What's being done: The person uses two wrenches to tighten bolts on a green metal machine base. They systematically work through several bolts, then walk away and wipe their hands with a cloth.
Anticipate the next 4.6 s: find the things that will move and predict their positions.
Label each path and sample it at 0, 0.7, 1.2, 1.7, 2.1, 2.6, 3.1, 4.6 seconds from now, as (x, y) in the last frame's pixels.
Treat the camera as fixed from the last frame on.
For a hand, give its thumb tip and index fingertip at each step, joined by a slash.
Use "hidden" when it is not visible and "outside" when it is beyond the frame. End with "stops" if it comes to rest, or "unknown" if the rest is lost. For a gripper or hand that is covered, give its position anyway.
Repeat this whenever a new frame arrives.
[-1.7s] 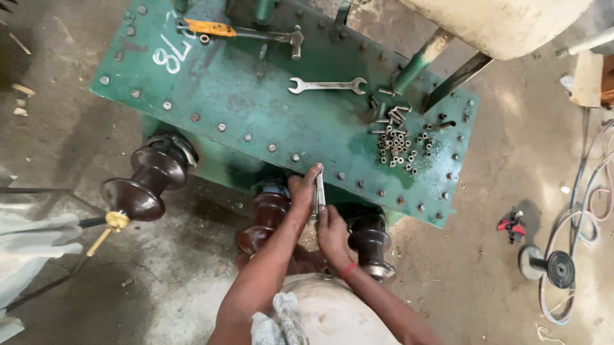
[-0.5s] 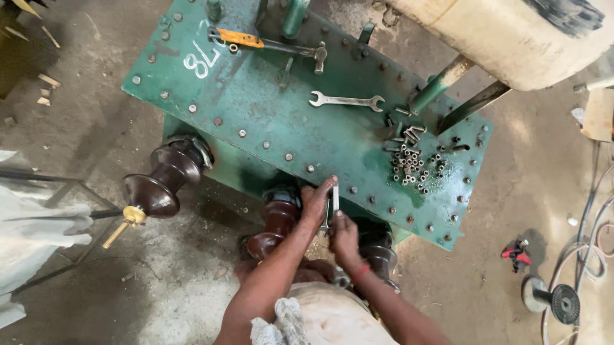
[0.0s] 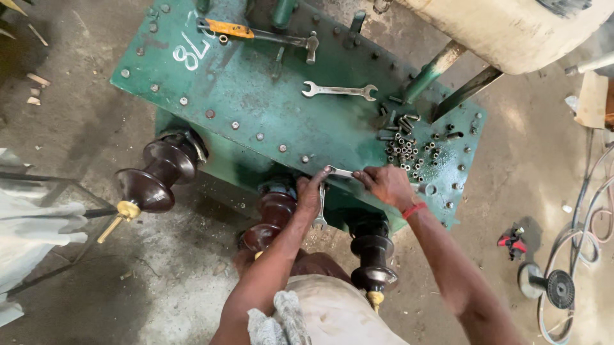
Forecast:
long silver ring wrench: (378, 179) (337, 219) (375, 152) (321, 220) (379, 171) (321, 220) (343, 224) (347, 215)
left hand: (325, 169)/(327, 171) (319, 166)/(320, 164) (329, 169)/(326, 166) (320, 166)/(320, 174) (320, 165)/(325, 170) (322, 175)/(323, 181) (318, 185)/(317, 179) (318, 186)/(318, 178)
right hand: (357, 177)/(365, 181) (339, 196)/(329, 213) (352, 159)/(363, 158) (320, 206)/(313, 214) (356, 170)/(362, 173) (331, 206)/(321, 216) (344, 196)/(336, 210) (340, 190)/(340, 197)

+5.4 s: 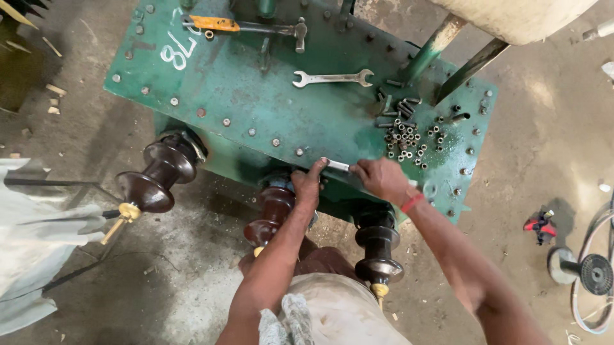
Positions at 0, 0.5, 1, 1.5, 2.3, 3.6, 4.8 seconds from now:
long silver ring wrench: (375, 176) (368, 198) (380, 158) (380, 155) (383, 180) (339, 215) hidden
left hand: (323, 161)/(320, 164) (324, 159)/(319, 163) (320, 156)/(317, 157) (323, 162)/(319, 165) (322, 161)/(322, 165) (315, 159)/(315, 173) (370, 135)/(365, 121)
right hand: (354, 164)/(359, 167) (375, 202)/(381, 212) (386, 154)/(404, 153) (383, 155)/(403, 150) (390, 189)/(415, 196) (347, 233)/(353, 243) outside/(426, 344)

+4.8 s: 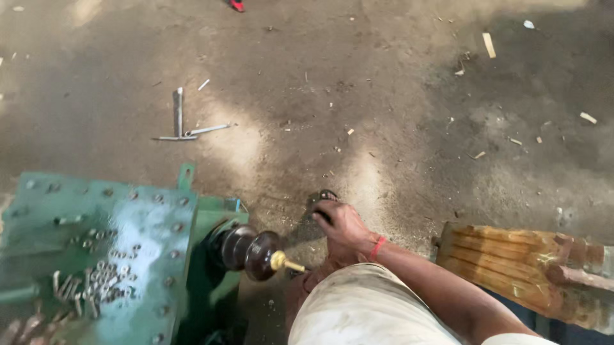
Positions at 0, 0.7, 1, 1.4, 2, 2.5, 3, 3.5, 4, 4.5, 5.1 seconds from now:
dirty white cloth: hidden hidden (488, 80) (516, 70) outside outside outside outside outside outside outside
left hand: (123, 295)/(103, 312) (409, 124)/(400, 118) (464, 65)/(458, 61) (520, 22)/(513, 20) outside outside outside outside outside outside outside
right hand: (318, 217)/(319, 210) (472, 73)/(470, 75) (525, 22)/(518, 29) (576, 42)/(568, 49) outside outside outside outside outside outside outside

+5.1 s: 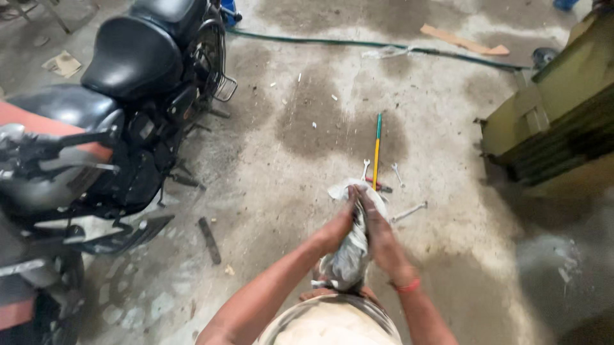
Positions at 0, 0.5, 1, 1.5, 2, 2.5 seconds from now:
dirty white cloth: (353, 235) (325, 53) outside outside outside outside
left hand: (365, 220)/(368, 208) (333, 24)/(348, 27) outside outside outside outside
right hand: (385, 205)/(378, 184) (331, 33)/(336, 22) outside outside outside outside

